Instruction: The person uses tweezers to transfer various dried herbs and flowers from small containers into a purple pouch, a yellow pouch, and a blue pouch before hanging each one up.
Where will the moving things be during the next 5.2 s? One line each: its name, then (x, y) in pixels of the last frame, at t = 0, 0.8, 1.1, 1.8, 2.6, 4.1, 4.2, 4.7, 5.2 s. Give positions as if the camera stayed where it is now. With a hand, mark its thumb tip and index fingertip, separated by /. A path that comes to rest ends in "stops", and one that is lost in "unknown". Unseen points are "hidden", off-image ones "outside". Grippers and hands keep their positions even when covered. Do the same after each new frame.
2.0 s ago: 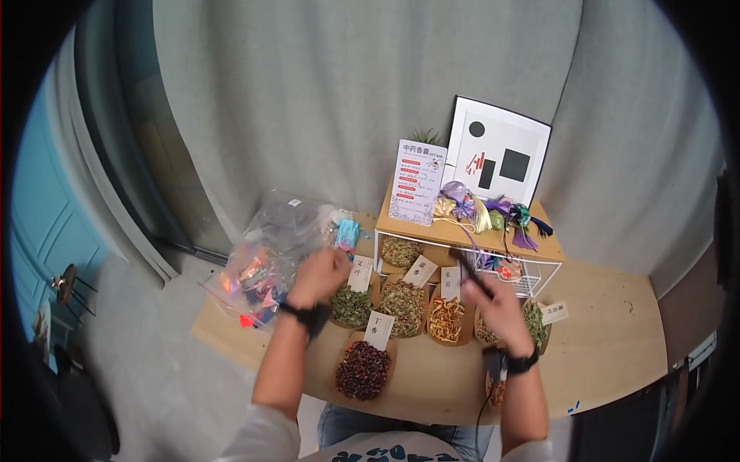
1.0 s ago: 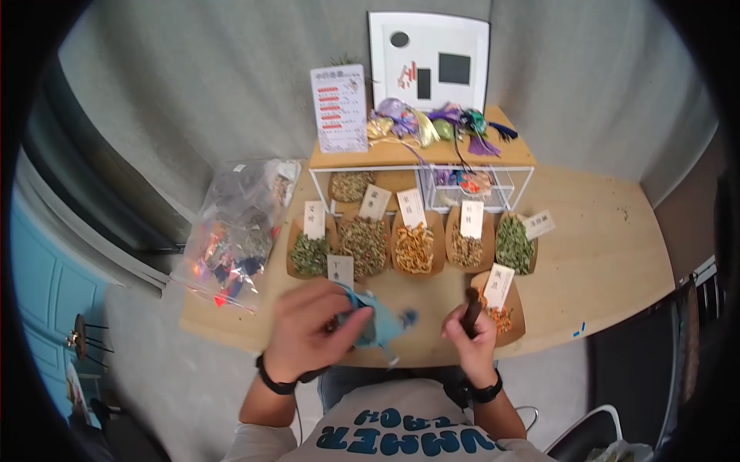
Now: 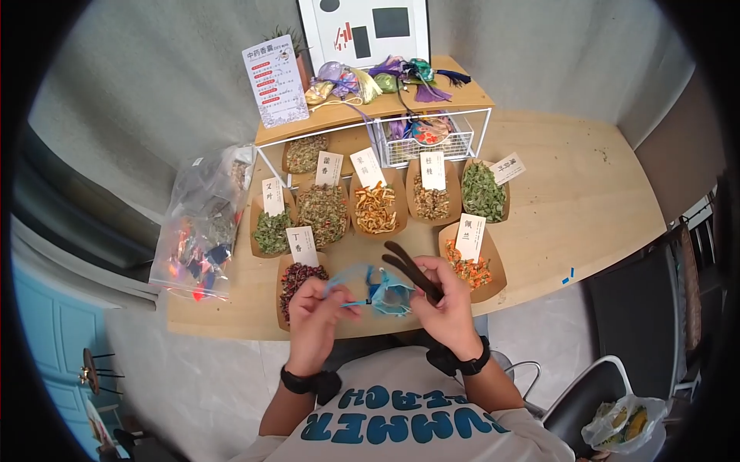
light blue drawstring pouch: (390, 296) (376, 309) (334, 298) (226, 263) (251, 221) (262, 211) (264, 210) (269, 207) (275, 206)
dark wooden tweezers: (413, 273) (406, 274) (390, 246) (347, 190) (340, 211) (351, 204) (355, 211) (338, 214) (310, 194)
left hand: (341, 297)/(335, 297) (402, 326)/(383, 274) (365, 314)/(352, 281) (240, 279)/(234, 260) (272, 230)/(265, 216) (280, 223)/(276, 205) (280, 223)/(277, 204) (287, 215)/(280, 199) (298, 219)/(289, 198)
right hand: (412, 297)/(412, 263) (390, 306)/(388, 279) (397, 250)/(387, 252) (356, 192)/(360, 191) (348, 217)/(354, 213) (358, 213)/(362, 207) (364, 215)/(370, 212) (348, 219)/(351, 216) (326, 197)/(328, 190)

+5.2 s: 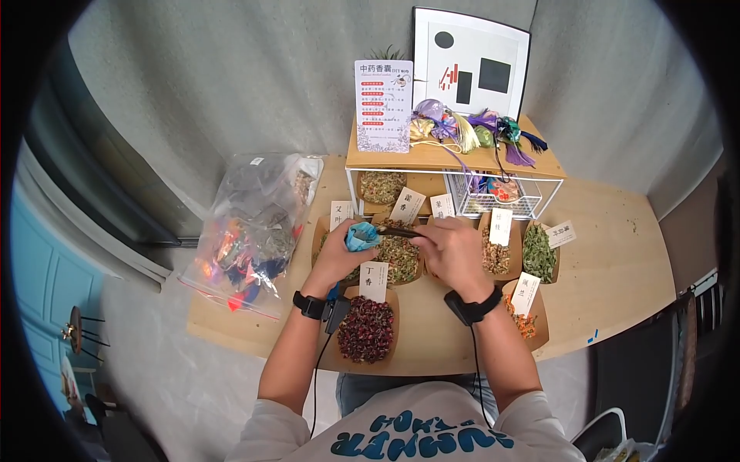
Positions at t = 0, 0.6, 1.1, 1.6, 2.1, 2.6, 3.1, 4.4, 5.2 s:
light blue drawstring pouch: (362, 237) (337, 239) (339, 240) (349, 238) (357, 239) (348, 237) (350, 238) stops
dark wooden tweezers: (404, 233) (403, 247) (421, 242) (413, 252) (413, 237) (411, 229) (428, 235) (414, 247) (412, 257)
left hand: (377, 253)/(369, 229) (355, 246)/(345, 227) (355, 249)/(349, 231) (361, 247)/(355, 232) (371, 253)/(362, 233) (366, 249)/(356, 231) (366, 247)/(357, 230) (368, 253)/(361, 234) (370, 249)/(361, 234)
right hand: (420, 240)/(423, 234) (412, 253)/(417, 249) (430, 247)/(434, 244) (418, 260)/(423, 255) (427, 245)/(429, 239) (416, 237)/(418, 228) (435, 243)/(441, 240) (429, 253)/(430, 246) (427, 264)/(427, 258)

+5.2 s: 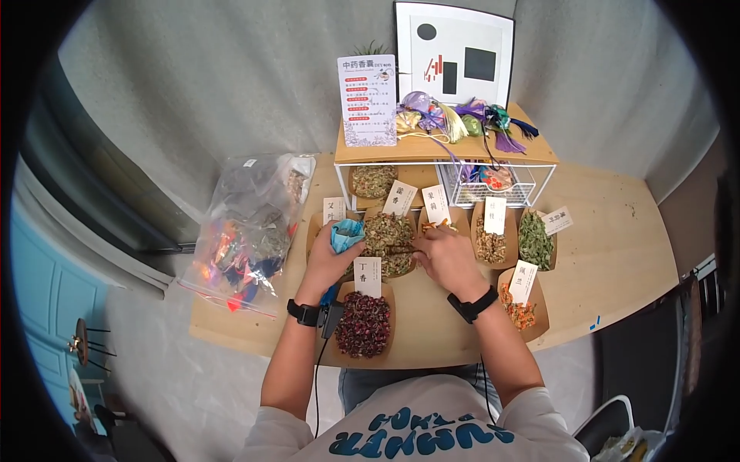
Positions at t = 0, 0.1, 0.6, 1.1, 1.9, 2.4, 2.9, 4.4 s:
right hand: (420, 255)/(420, 249) (428, 251)/(432, 245) (417, 261)/(423, 259) (422, 250)/(425, 245) (407, 248)/(412, 244) (420, 251)/(429, 249) (419, 251)/(420, 248) (419, 258)/(432, 258)

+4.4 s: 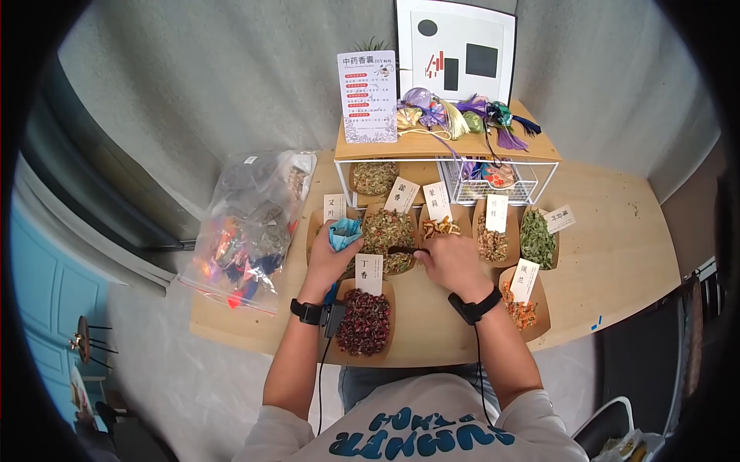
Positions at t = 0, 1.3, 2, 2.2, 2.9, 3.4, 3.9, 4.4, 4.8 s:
dark wooden tweezers: (409, 251) (373, 238) (416, 215) (412, 230) (406, 246) (405, 230) (383, 228) (406, 231) (401, 215)
right hand: (420, 256)/(433, 256) (390, 243)/(390, 234) (424, 221)/(429, 217) (418, 237)/(425, 233) (412, 251)/(420, 251) (421, 237)/(425, 231) (397, 238)/(400, 228) (416, 237)/(423, 232) (410, 222)/(417, 221)

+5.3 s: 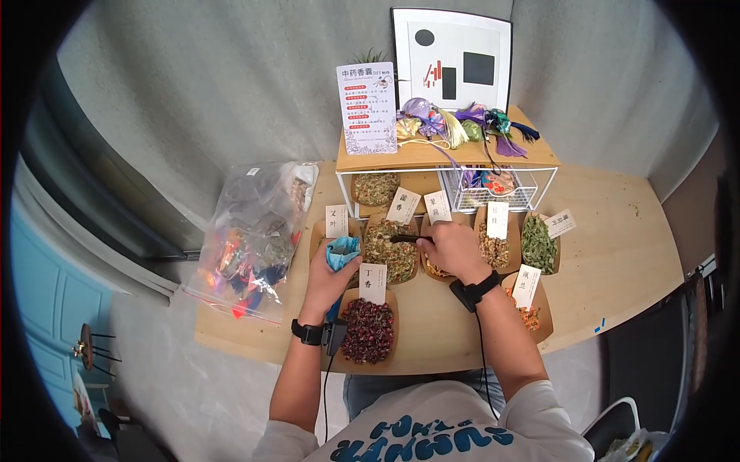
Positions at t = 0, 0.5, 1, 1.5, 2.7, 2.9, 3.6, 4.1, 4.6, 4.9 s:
dark wooden tweezers: (413, 239) (419, 237) (416, 237) (381, 242) (406, 239) (404, 237) (387, 234) (416, 249) (415, 257) (412, 255)
right hand: (422, 243)/(430, 242) (430, 242)/(439, 244) (425, 242)/(433, 242) (401, 249)/(405, 241) (413, 244)/(420, 243) (413, 242)/(419, 240) (400, 245)/(403, 239) (428, 253)/(433, 250) (431, 264)/(432, 256) (425, 262)/(427, 258)

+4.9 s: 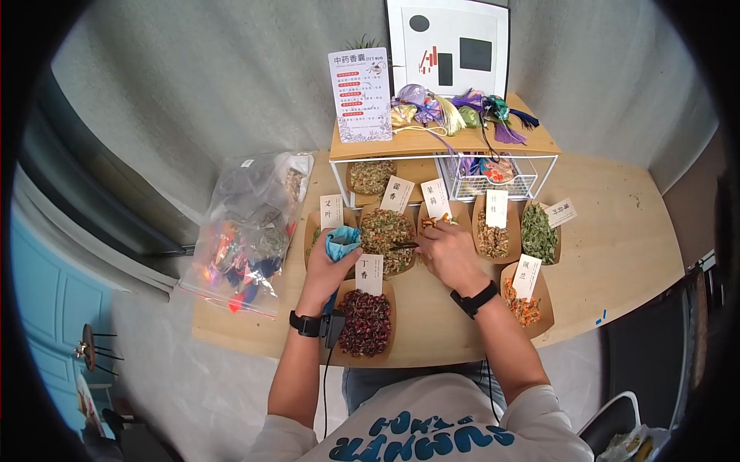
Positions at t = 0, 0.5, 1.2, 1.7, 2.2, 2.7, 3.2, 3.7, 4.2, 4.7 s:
light blue drawstring pouch: (342, 243) (350, 240) (343, 243) (341, 242) (346, 242) (347, 252) (294, 274) (301, 270) (320, 249) (346, 237)
dark wooden tweezers: (409, 245) (391, 228) (408, 243) (404, 249) (403, 234) (366, 245) (394, 240) (389, 243) (392, 240) (383, 226)
left hand: (359, 250)/(349, 235) (364, 250)/(352, 234) (359, 250)/(349, 236) (356, 250)/(348, 235) (362, 251)/(352, 235) (362, 266)/(350, 242) (324, 277)/(299, 256) (330, 276)/(309, 253) (340, 259)/(328, 241) (361, 249)/(350, 230)
right hand: (422, 252)/(424, 248) (413, 232)/(414, 225) (421, 248)/(425, 241) (413, 253)/(418, 252) (422, 241)/(423, 238) (385, 249)/(384, 238) (407, 244)/(408, 237) (405, 248)/(408, 244) (408, 246)/(410, 244) (404, 231)/(405, 225)

